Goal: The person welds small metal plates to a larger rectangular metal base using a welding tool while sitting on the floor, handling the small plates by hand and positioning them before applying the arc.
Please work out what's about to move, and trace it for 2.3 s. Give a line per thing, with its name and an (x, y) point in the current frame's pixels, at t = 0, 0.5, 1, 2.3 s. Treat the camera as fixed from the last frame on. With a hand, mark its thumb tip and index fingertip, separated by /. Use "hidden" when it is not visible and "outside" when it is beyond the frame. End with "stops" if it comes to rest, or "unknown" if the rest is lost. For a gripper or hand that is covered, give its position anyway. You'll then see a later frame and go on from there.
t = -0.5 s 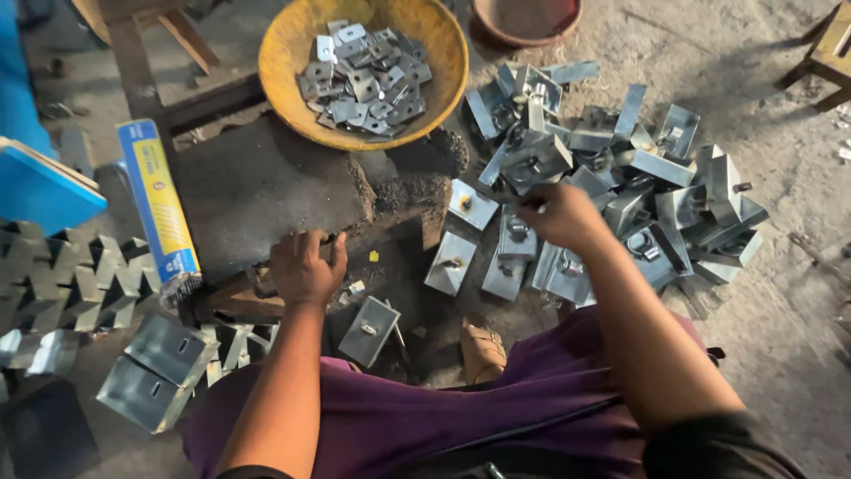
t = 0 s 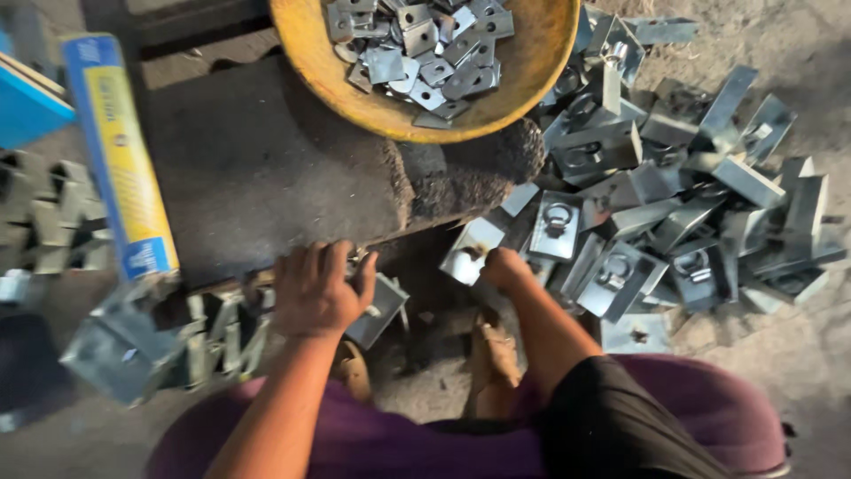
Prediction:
rectangular metal base plate with stud: (472, 251) (458, 262) (454, 276) (268, 241)
left hand: (369, 252)/(344, 251) (364, 260)/(340, 250) (373, 246)/(347, 249) (243, 223)/(233, 213)
right hand: (485, 276)/(484, 267) (468, 253)/(465, 249) (453, 269)/(455, 250) (303, 195)/(320, 167)

